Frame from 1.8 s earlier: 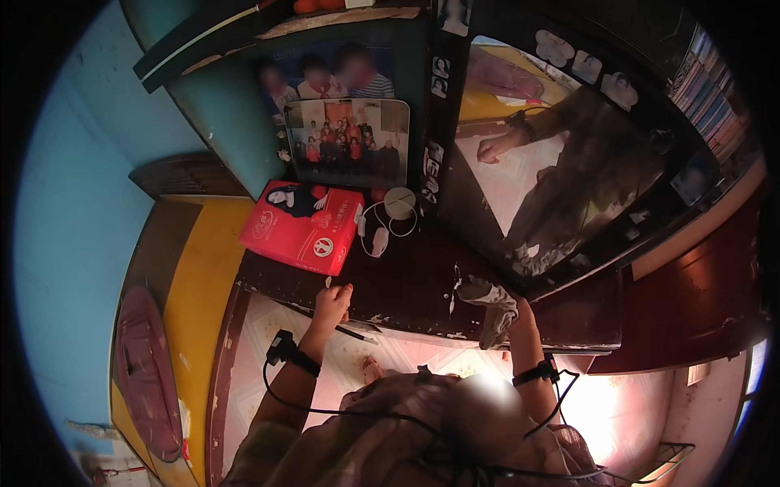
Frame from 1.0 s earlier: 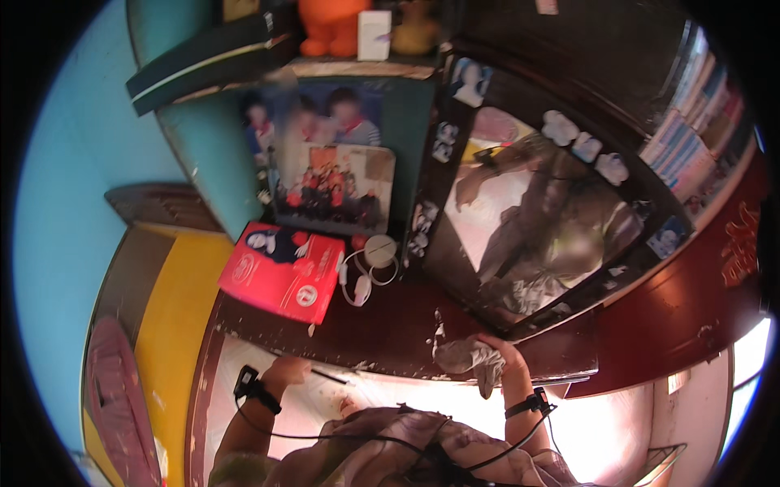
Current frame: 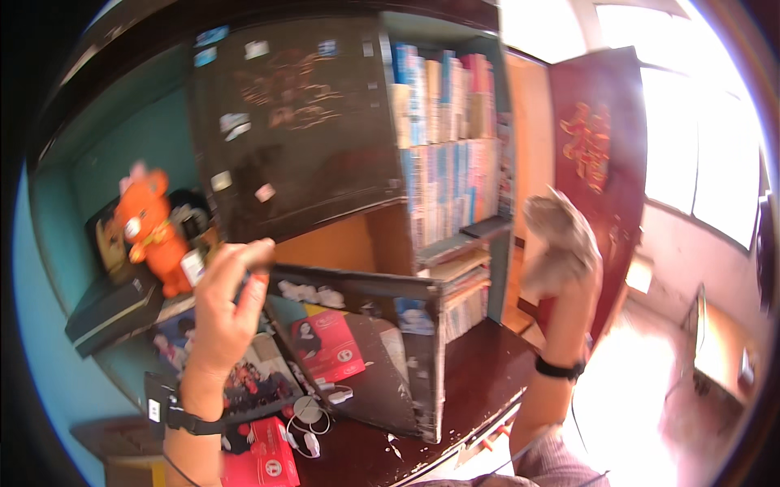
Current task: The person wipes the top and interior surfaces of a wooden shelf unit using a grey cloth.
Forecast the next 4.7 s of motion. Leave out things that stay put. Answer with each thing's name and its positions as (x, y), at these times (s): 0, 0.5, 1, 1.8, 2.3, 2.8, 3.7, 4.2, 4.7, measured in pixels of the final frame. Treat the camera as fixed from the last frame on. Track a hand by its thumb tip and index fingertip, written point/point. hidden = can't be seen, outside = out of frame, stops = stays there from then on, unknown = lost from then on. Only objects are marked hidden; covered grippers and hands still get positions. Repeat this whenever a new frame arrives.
grey cloth: (557, 240) (420, 127) (344, 82) (320, 121) (378, 70) (487, 57) (525, 26) (526, 44) (514, 35)
left hand: (262, 275)/(271, 246) (412, 136)/(407, 147) (328, 77)/(320, 62) (304, 75)/(295, 73) (367, 47)/(371, 39) (325, 104)/(331, 67) (310, 55)/(333, 9) (304, 15)/outside (299, 8)/outside
right hand: (540, 243)/(550, 209) (436, 118)/(431, 99) (387, 89)/(397, 66) (337, 145)/(328, 71) (386, 78)/(389, 21) (497, 47)/(509, 39) (538, 17)/(546, 20) (536, 41)/(542, 42) (527, 29)/(530, 28)

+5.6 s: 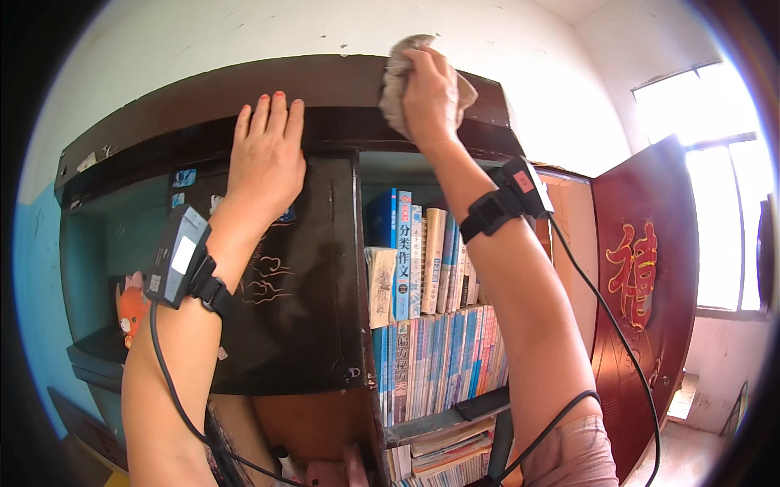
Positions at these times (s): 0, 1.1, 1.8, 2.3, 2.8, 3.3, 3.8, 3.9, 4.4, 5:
grey cloth: (408, 83) (426, 101) (505, 138) (495, 127) (502, 122) (405, 108) (296, 104) (264, 109) (394, 106) (345, 111)
left hand: (290, 148)/(297, 101) (265, 161)/(290, 103) (295, 143)/(330, 89) (297, 141)/(327, 86) (302, 144)/(324, 91) (270, 141)/(289, 83) (188, 159)/(202, 112) (190, 160)/(201, 114) (185, 157)/(198, 112) (198, 152)/(205, 103)
right hand: (414, 70)/(407, 54) (406, 87)/(414, 67) (515, 112)/(515, 107) (509, 103)/(511, 91) (501, 95)/(496, 84) (395, 87)/(398, 69) (273, 83)/(286, 62) (239, 95)/(248, 75) (387, 79)/(393, 63) (326, 95)/(327, 73)

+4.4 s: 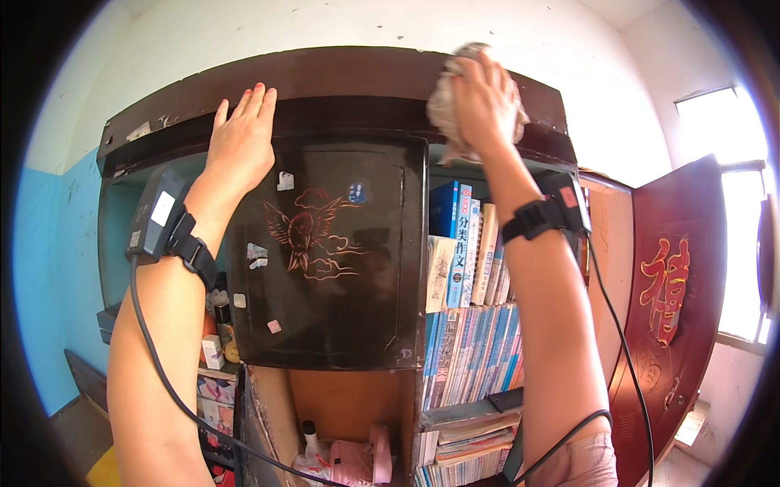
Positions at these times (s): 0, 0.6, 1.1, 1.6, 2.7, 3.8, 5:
grey cloth: (463, 103) (419, 104) (540, 116) (535, 113) (574, 178) (560, 184) (425, 175)
left hand: (252, 133)/(268, 90) (266, 129)/(275, 82) (409, 143)/(429, 95) (395, 141)/(420, 95) (392, 138)/(421, 92) (405, 146)/(427, 94) (292, 126)/(320, 80)
right hand: (458, 77)/(463, 62) (402, 87)/(403, 66) (544, 94)/(550, 86) (541, 91)/(541, 80) (585, 155)/(582, 153) (564, 167)/(564, 162) (434, 137)/(435, 139)

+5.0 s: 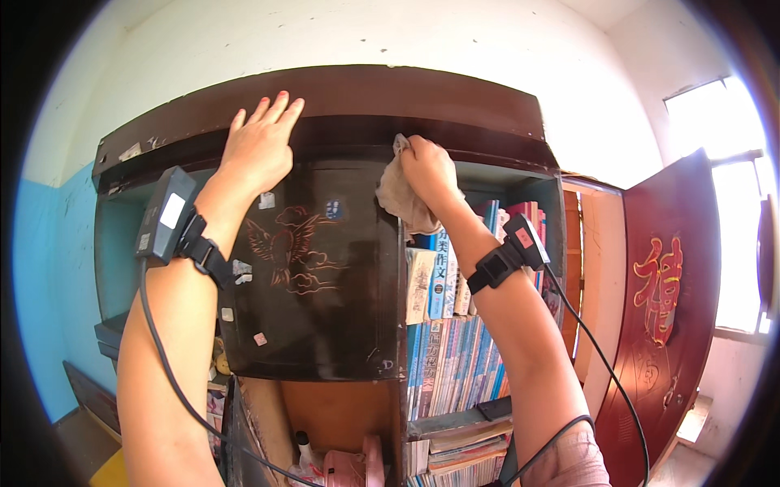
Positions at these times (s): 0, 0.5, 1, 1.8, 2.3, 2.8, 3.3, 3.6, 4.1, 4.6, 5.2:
grey cloth: (402, 189) (534, 175) (467, 144) (548, 150) (478, 147) (502, 146) (481, 149) (437, 141) (372, 128) (464, 138) (317, 129)
left hand: (270, 146)/(295, 100) (264, 148)/(286, 102) (264, 147)/(287, 101) (283, 146)/(297, 97) (274, 152)/(291, 99) (276, 154)/(292, 101) (203, 164)/(224, 117) (219, 163)/(236, 118) (219, 164)/(234, 117) (207, 171)/(226, 121) (217, 174)/(225, 119)
right hand: (409, 151)/(411, 152) (554, 153)/(540, 156) (496, 136)/(484, 124) (550, 117)/(533, 126) (496, 120)/(484, 122) (505, 126)/(497, 126) (493, 116)/(480, 120) (462, 106)/(446, 126) (400, 91)/(385, 91) (503, 109)/(474, 106) (355, 77)/(327, 94)

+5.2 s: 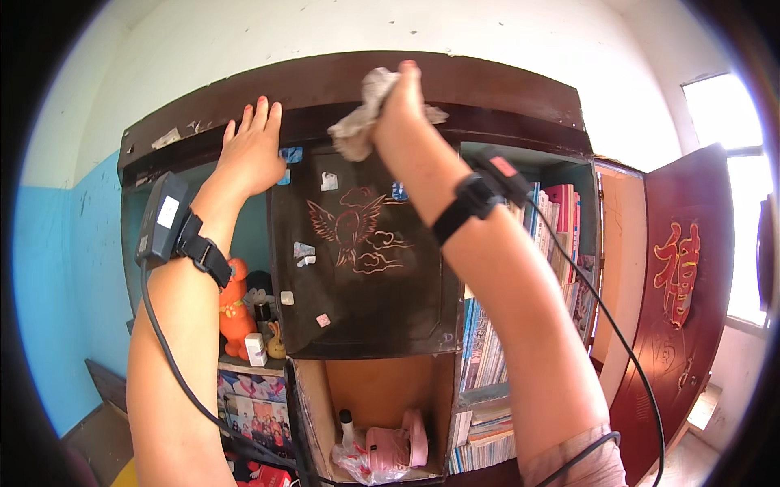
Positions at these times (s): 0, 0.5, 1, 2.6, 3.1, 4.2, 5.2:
grey cloth: (368, 113) (488, 122) (577, 147) hidden hidden (75, 371) (111, 313)
right hand: (407, 64)/(376, 79) (529, 79)/(499, 84) (610, 128)/(585, 122) (286, 420)/(269, 381) unknown

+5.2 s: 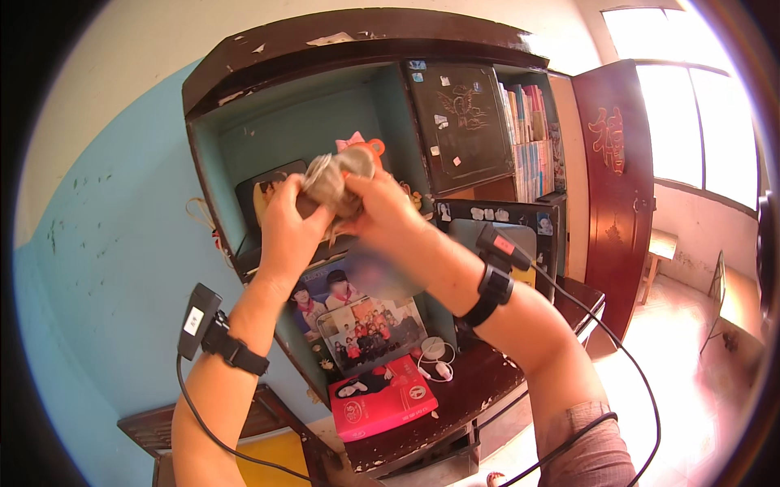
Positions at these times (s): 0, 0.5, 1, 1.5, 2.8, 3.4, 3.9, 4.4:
grey cloth: (331, 180) (470, 81) (507, 62) (498, 55) (421, 52) (472, 58) (493, 58) (468, 47)
left hand: (333, 202)/(312, 179) (306, 128)/(312, 95) (269, 96)/(285, 55) (250, 85)/(267, 49) (251, 86)/(269, 47) (247, 88)/(267, 49) (245, 87)/(261, 51) (260, 83)/(269, 47)
right hand: (344, 172)/(337, 160) (477, 70)/(487, 73) (507, 64)/(521, 64) (500, 62)/(515, 58) (427, 50)/(440, 42) (477, 52)/(490, 53) (494, 57)/(505, 53) (459, 48)/(475, 43)

